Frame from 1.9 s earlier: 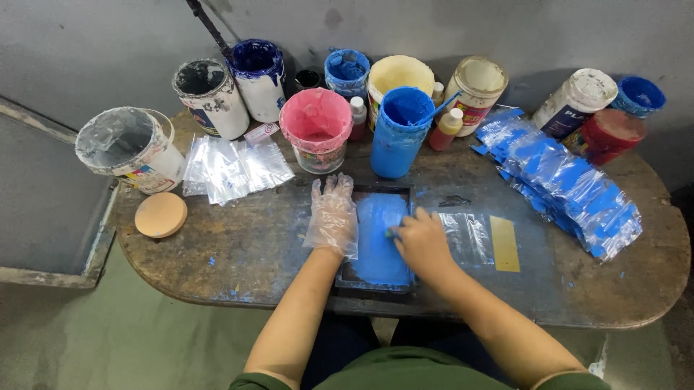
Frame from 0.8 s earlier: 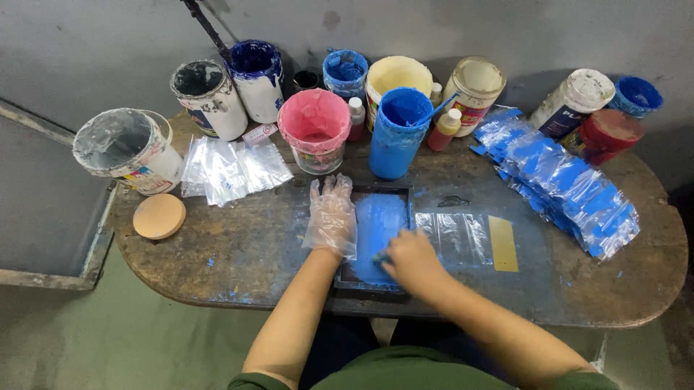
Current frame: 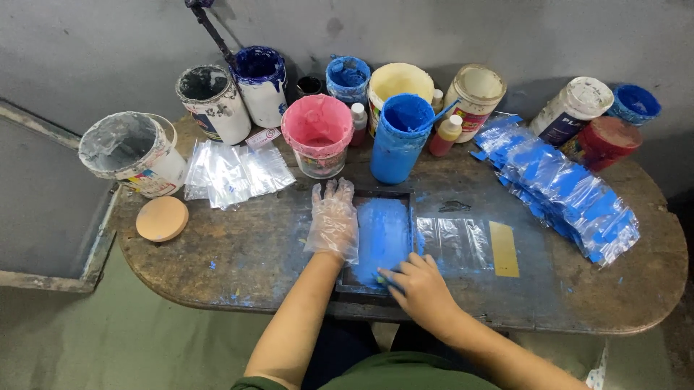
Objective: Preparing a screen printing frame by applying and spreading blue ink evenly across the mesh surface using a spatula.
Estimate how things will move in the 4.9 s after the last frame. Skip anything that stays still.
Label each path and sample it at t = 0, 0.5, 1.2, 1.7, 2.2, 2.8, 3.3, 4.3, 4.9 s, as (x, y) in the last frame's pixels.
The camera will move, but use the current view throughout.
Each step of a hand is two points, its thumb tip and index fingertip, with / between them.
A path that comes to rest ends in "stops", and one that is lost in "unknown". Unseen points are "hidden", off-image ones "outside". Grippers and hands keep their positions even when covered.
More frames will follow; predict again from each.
dark screen printing frame with blue mesh: (375, 244) (375, 244) (375, 244) (377, 242) (377, 240) (375, 240) (361, 239) (351, 243) (337, 255)
left hand: (348, 209)/(348, 183) (350, 209)/(347, 184) (350, 210)/(350, 183) (349, 210)/(352, 187) (349, 205)/(356, 187) (346, 204)/(355, 189) (332, 203)/(344, 198) (318, 210)/(324, 196) (300, 225)/(306, 209)
right hand: (388, 286)/(380, 270) (390, 301)/(382, 276) (408, 279)/(428, 237) (440, 243)/(459, 211) (437, 241)/(453, 209) (436, 240)/(451, 210) (434, 243)/(449, 213) (437, 242)/(447, 215) (441, 244)/(451, 218)

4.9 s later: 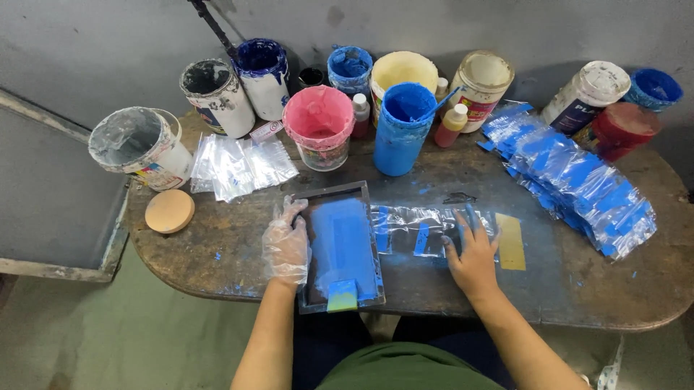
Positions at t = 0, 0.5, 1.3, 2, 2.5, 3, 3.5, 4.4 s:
dark screen printing frame with blue mesh: (337, 247) (391, 239) (423, 240) stops
long blue ink-coated spatula: (445, 101) (445, 101) (445, 101) (445, 101) (445, 101) (445, 101) (445, 101) (432, 138)
left hand: (301, 218)/(307, 202) (360, 205)/(372, 192) (392, 214)/(404, 193) (390, 226)/(402, 204) (392, 232)/(406, 206) (397, 212)/(400, 191) (423, 188)/(383, 136) (420, 169)/(382, 98)
right hand: (443, 237)/(454, 211) (454, 254)/(462, 232) (464, 254)/(473, 234) (478, 250)/(484, 228) (478, 244)/(494, 220) (472, 257)/(478, 234) (455, 165)/(494, 131) (434, 118)/(443, 150)

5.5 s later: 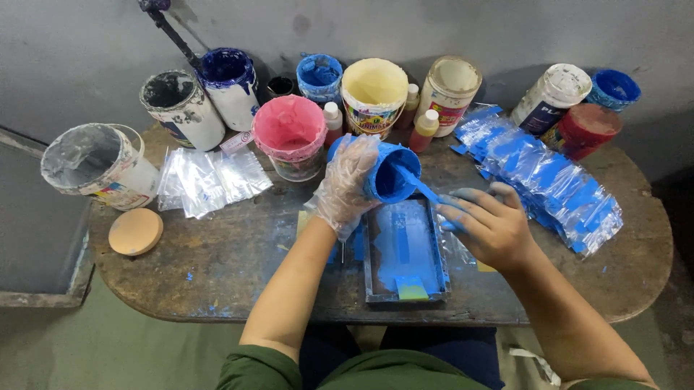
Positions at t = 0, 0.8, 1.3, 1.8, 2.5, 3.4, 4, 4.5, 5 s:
long blue ink-coated spatula: (426, 191) (456, 210) (457, 211) (455, 215) (440, 243) (445, 245) (468, 222) (460, 250) (474, 226)
left hand: (394, 201)/(378, 153) (388, 191)/(380, 150) (387, 191)/(374, 147) (392, 189)/(384, 158) (391, 192)/(378, 170) (382, 191)/(378, 173) (397, 194)/(368, 168) (377, 196)/(374, 180) (387, 195)/(366, 176)
right hand: (442, 219)/(442, 211) (513, 212)/(494, 242) (530, 218)/(515, 236) (479, 251)/(475, 238) (488, 270)/(473, 276) (492, 276)/(478, 265) (554, 249)/(534, 244) (529, 286)/(510, 275) (557, 258)/(534, 253)

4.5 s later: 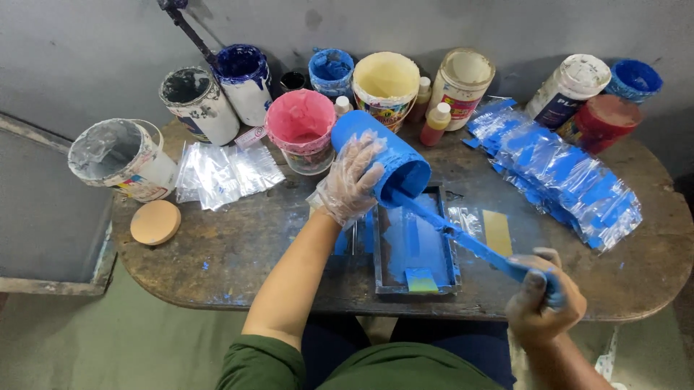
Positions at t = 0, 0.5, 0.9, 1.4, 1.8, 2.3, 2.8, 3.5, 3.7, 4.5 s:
long blue ink-coated spatula: (468, 241) (483, 218) (455, 245) (467, 242) (479, 228) (482, 252) (488, 216) (455, 240) (464, 240) (471, 207)
left hand: (385, 188)/(382, 171) (395, 187)/(373, 166) (390, 198)/(378, 178) (384, 187)/(383, 167) (393, 183)/(372, 165) (397, 183)/(388, 161) (395, 187)/(385, 165) (387, 194)/(387, 174) (386, 195)/(386, 171) (405, 185)/(374, 124)
right hand: (537, 275)/(518, 265) (567, 248)/(543, 244) (498, 276)/(484, 267) (543, 270)/(516, 265) (569, 266)/(549, 260) (568, 294)/(540, 297) (565, 248)/(550, 247) (507, 275)/(493, 268) (532, 269)/(515, 264) (558, 224)/(541, 234)

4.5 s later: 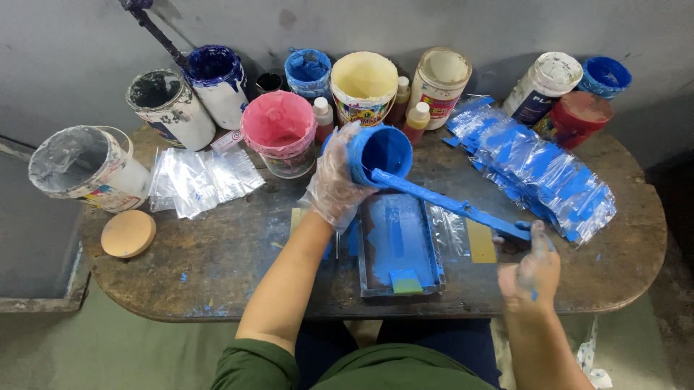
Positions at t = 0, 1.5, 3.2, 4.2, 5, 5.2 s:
tall blue ink container: (371, 157) (352, 129) (362, 131) stops
long blue ink-coated spatula: (455, 207) (439, 254) (439, 251) stops
left hand: (389, 189)/(355, 127) (376, 148)/(313, 103) (356, 218)/(362, 214) (378, 238)/(366, 210) (378, 245)/(365, 212) (378, 245)/(366, 211)
right hand: (540, 222)/(523, 233) (480, 301)/(470, 288) (478, 297)/(469, 288) (483, 288)/(471, 282) (478, 276)/(468, 271) (479, 279)/(468, 273)

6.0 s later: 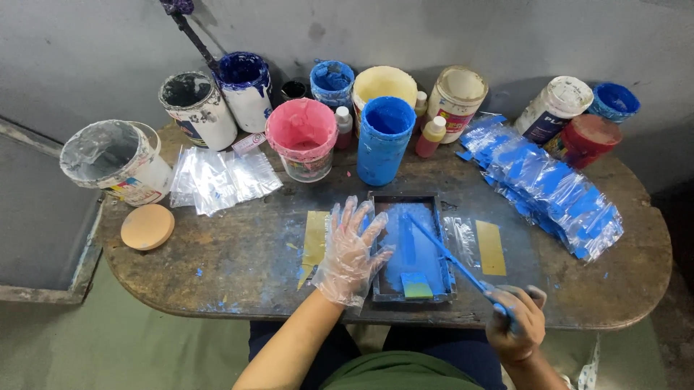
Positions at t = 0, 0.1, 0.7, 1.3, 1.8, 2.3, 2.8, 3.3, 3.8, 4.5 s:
long blue ink-coated spatula: (460, 269) (455, 264) (457, 267) (464, 264) (471, 252) (481, 245) (469, 170) (440, 127) (419, 113) (419, 113)
left hand: (391, 250)/(386, 219) (392, 250)/(386, 219) (391, 250)/(386, 220) (391, 247)/(386, 221) (391, 249)/(386, 220) (393, 249)/(385, 220) (389, 247)/(380, 217) (400, 261)/(396, 227) (399, 256)/(393, 224) (398, 253)/(388, 219)
right hand: (495, 303)/(483, 296) (494, 304)/(484, 297) (495, 306)/(484, 298) (502, 301)/(492, 295) (531, 279)/(518, 275) (547, 262)/(529, 259) (535, 194)/(521, 200) (486, 106)/(473, 123) (427, 107)/(453, 71) (422, 308)/(403, 277)

